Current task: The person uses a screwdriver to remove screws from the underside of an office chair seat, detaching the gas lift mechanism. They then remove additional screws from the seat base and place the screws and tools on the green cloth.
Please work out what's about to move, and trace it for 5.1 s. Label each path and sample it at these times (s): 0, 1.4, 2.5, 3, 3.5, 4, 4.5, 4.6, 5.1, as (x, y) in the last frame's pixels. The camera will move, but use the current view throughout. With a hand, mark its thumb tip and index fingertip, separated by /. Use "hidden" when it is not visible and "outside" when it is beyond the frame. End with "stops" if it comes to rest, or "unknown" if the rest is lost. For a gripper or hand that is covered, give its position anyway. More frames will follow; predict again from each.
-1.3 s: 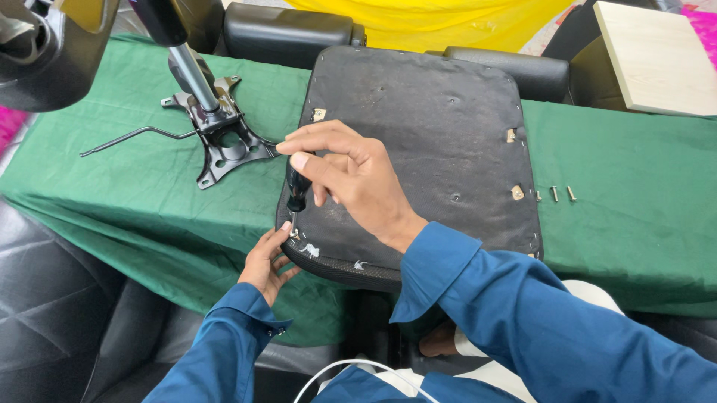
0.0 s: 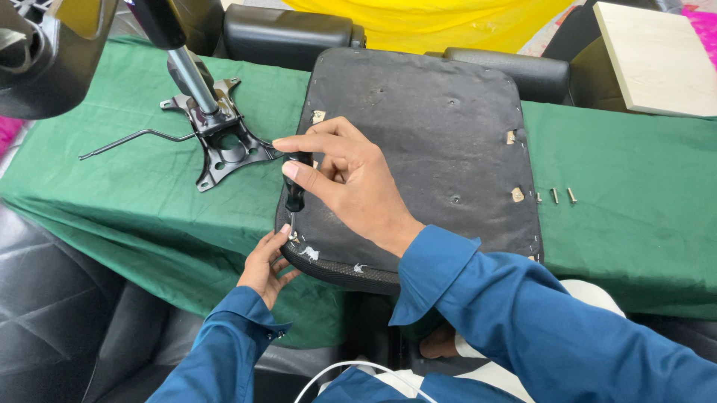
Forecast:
black-handled screwdriver: (295, 190) (294, 190) (295, 190) (296, 191) (298, 192) (298, 190) (305, 189) (306, 189) (351, 150)
left hand: (283, 228)/(290, 227) (284, 228)/(289, 227) (283, 228)/(290, 228) (284, 229)/(289, 230) (285, 230)/(287, 229) (284, 228)/(288, 228) (291, 245)/(282, 220) (298, 243)/(288, 225) (298, 237)/(290, 226)
right hand: (290, 172)/(279, 146) (298, 168)/(283, 142) (301, 164)/(287, 141) (303, 166)/(284, 143) (301, 169)/(285, 146) (304, 167)/(288, 147) (306, 166)/(298, 143) (308, 164)/(295, 140) (382, 115)/(380, 103)

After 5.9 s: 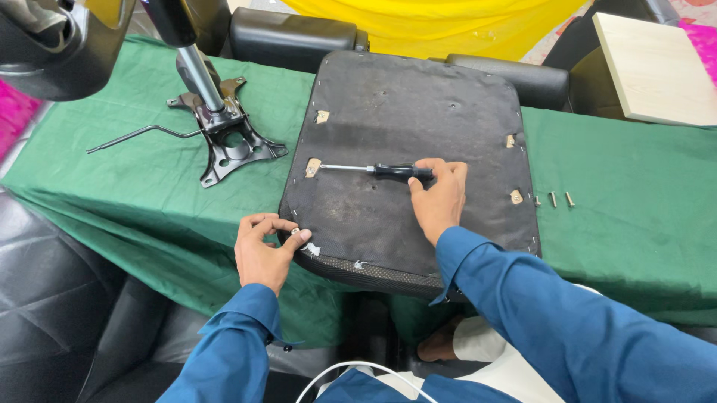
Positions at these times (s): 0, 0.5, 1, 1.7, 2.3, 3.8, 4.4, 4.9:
small silver screw: (296, 232) (294, 232) (293, 229) (326, 219) (396, 201) (473, 201) (552, 190) (537, 198)
left hand: (306, 234)/(292, 228) (304, 237)/(292, 227) (305, 234)/(288, 233) (306, 234)/(293, 233) (389, 208)/(387, 197) (460, 205)/(449, 218) (469, 240)/(466, 201) (468, 238)/(465, 202)
right hand: (410, 181)/(415, 166) (316, 233)/(307, 217) (301, 227)/(297, 220) (327, 221)/(324, 221) (406, 203)/(395, 209) (484, 210)/(480, 204) (553, 195)/(557, 193) (542, 201)/(548, 199)

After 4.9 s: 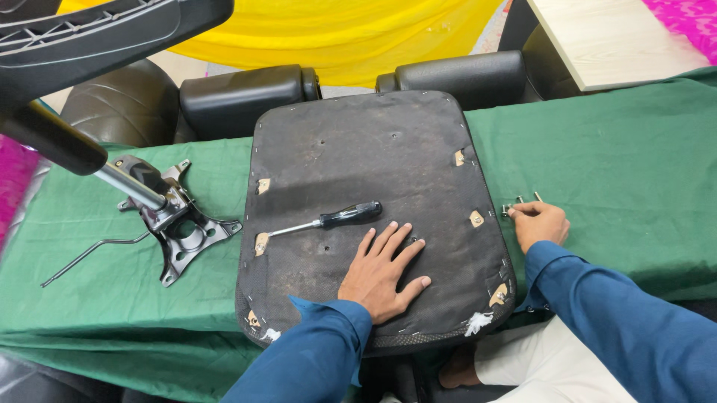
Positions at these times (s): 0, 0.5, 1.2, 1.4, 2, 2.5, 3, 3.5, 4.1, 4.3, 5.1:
black-handled screwdriver: (332, 219) (332, 219) (368, 206) (436, 200) (599, 294) (580, 307) (564, 304) (568, 298) (571, 296) (572, 299) (556, 296)
left hand: (428, 282)/(421, 241) (427, 285)/(420, 244) (402, 295)/(397, 263) (403, 295)/(399, 263) (412, 296)/(398, 247) (413, 294)/(399, 247) (413, 294)/(399, 247) (414, 290)/(400, 247) (411, 284)/(396, 243) (412, 289)/(395, 245) (406, 275)/(391, 247)
right hand: (513, 209)/(519, 205) (505, 193)/(508, 185) (386, 224)/(393, 210) (460, 201)/(464, 205) (599, 272)/(650, 257) (583, 287)/(634, 276) (570, 283)/(606, 270) (594, 261)/(599, 259) (592, 275)/(616, 255) (590, 277)/(620, 261) (577, 265)/(595, 266)

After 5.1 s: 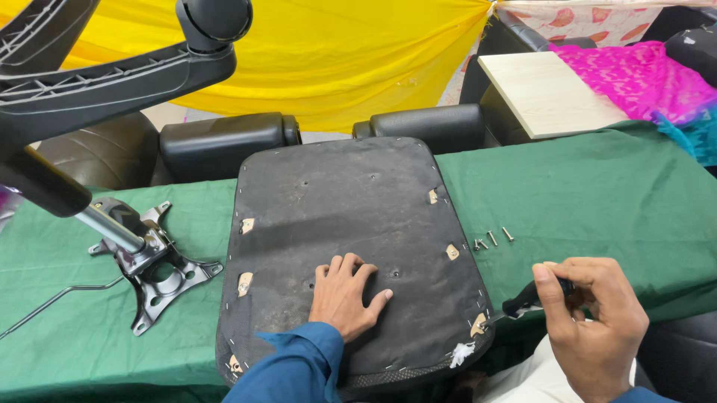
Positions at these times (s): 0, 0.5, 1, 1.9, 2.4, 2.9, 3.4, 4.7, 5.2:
right hand: (538, 272)/(552, 272) (540, 266)/(555, 262) (544, 275)/(562, 266) (533, 291)/(547, 267) (536, 283)/(543, 261) (535, 279)/(545, 257) (533, 272)/(543, 253) (546, 277)/(547, 256) (532, 277)/(538, 264)

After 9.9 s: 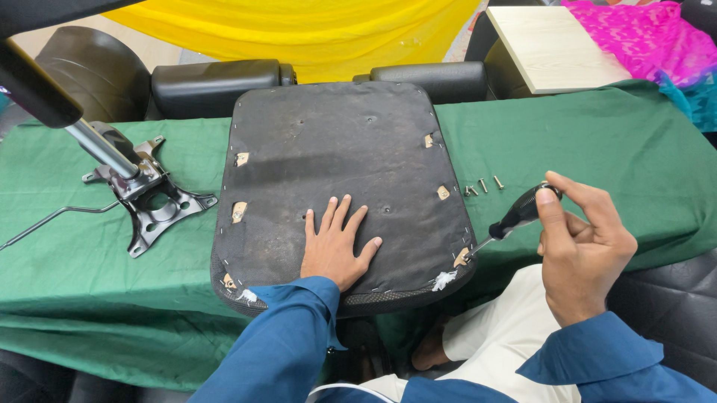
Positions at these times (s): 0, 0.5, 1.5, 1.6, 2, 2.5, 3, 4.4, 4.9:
right hand: (546, 199)/(550, 184) (541, 194)/(544, 184) (540, 191)/(548, 185) (543, 194)/(549, 182) (542, 192)/(546, 185) (551, 198)/(550, 187) (557, 196)/(546, 181) (545, 188)/(550, 176) (539, 184)/(543, 174)

